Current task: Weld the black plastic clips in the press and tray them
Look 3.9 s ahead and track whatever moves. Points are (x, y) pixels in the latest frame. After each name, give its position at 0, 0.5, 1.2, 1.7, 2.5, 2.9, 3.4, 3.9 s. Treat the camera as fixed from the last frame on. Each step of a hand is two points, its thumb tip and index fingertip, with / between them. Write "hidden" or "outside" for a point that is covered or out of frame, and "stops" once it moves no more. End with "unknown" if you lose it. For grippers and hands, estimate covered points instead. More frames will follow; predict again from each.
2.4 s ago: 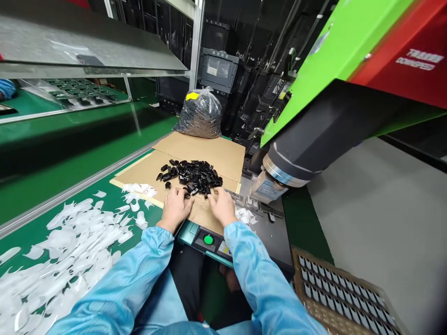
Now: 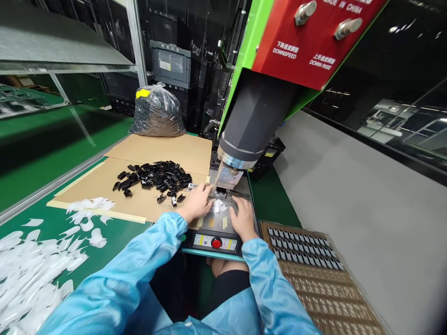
black plastic clip: (214, 191) (212, 192) (212, 192) (212, 192) (214, 209) (215, 220) (213, 236) (211, 237)
black plastic clip: (221, 191) (221, 191) (221, 191) (221, 191) (227, 190) (227, 219) (222, 237) (218, 237)
left hand: (211, 202)/(214, 190) (179, 236)/(194, 218) (174, 207)/(172, 200) (183, 204)/(186, 205) unknown
right hand: (233, 209)/(232, 198) (250, 244)/(246, 230) (245, 237)/(245, 228) (237, 224)/(235, 220) (223, 191)/(225, 187) (222, 224)/(222, 216) (217, 242)/(219, 232) (216, 243)/(219, 234)

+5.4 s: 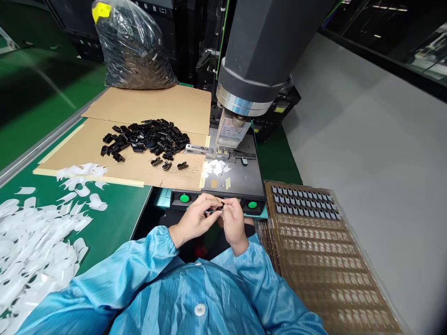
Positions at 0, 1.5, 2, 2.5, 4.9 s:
black plastic clip: (212, 210) (124, 106) hidden hidden hidden
black plastic clip: (221, 208) (225, 193) (247, 191) hidden hidden
black and white plastic clip: (244, 161) (244, 161) (244, 161) (253, 165) (346, 230)
left hand: (220, 212)/(223, 205) (134, 117)/(123, 101) unknown
right hand: (224, 204)/(222, 202) (227, 199)/(230, 189) (248, 184)/(246, 183) (254, 168)/(253, 165) (349, 234)/(353, 228)

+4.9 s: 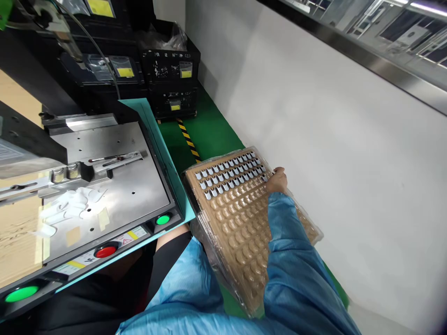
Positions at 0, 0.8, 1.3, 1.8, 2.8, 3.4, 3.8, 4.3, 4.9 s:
black plastic clip: hidden hidden hidden outside outside outside outside (50, 170) (21, 179)
black plastic clip: outside outside outside outside hidden outside (46, 186) (70, 165) (52, 172)

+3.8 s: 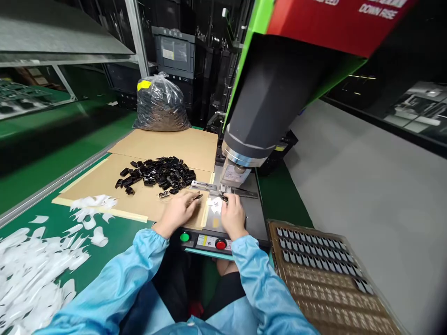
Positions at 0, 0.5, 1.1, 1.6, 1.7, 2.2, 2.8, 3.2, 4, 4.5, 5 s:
black plastic clip: (197, 196) (223, 190) (217, 190) (217, 190) (217, 190) (219, 189) (221, 188) (222, 187) (217, 237) (214, 240) (213, 239)
black plastic clip: (224, 198) (230, 191) (226, 192) (226, 192) (226, 192) (229, 192) (232, 192) (231, 190) (224, 239) (225, 244) (224, 244)
left hand: (197, 200)/(198, 196) (222, 196)/(224, 191) (182, 237)/(193, 212) (182, 236)/(193, 212) (183, 237)/(193, 212) (191, 227)/(197, 209) (226, 194)/(226, 180) (229, 192)/(226, 189) (217, 247)/(215, 233) (218, 249)/(213, 239) (216, 247)/(213, 237)
right hand: (225, 202)/(223, 196) (229, 197)/(229, 189) (261, 249)/(256, 230) (262, 250)/(256, 229) (261, 249)/(256, 229) (256, 232)/(256, 219) (230, 193)/(235, 185) (229, 190)/(232, 186) (223, 245)/(226, 231) (221, 248)/(225, 237) (220, 248)/(224, 237)

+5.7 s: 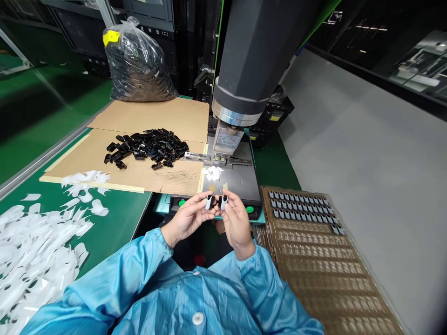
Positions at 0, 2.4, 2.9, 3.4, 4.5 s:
black plastic clip: (210, 202) hidden hidden hidden (332, 226)
black plastic clip: (223, 201) hidden hidden hidden (326, 226)
right hand: (225, 202)/(223, 190) (330, 235)/(335, 234) (326, 235)/(329, 229) (318, 221)/(320, 217) (226, 174)/(224, 174)

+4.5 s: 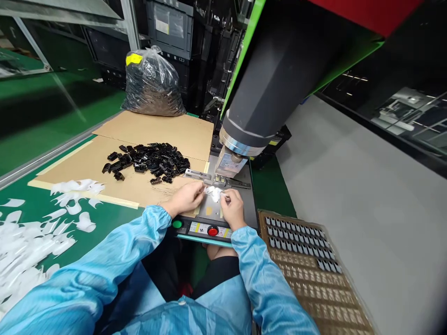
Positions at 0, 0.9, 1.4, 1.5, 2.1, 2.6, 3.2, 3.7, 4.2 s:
black plastic clip: (167, 180) (167, 180) (167, 180) (167, 180) (167, 180) (169, 179) (172, 179) (186, 182) (186, 184)
left hand: (205, 193)/(203, 195) (220, 186)/(220, 179) (219, 188)/(220, 177) (219, 188)/(220, 177) (219, 190)/(220, 176) (196, 187)/(196, 175) (159, 184)/(158, 183) (159, 181)/(158, 178) (161, 181)/(160, 178)
right hand: (224, 197)/(222, 196) (233, 184)/(230, 183) (225, 186)/(223, 180) (224, 187)/(223, 180) (221, 190)/(222, 178) (223, 190)/(222, 177) (174, 181)/(173, 176) (188, 180)/(184, 182) (184, 187)/(183, 184)

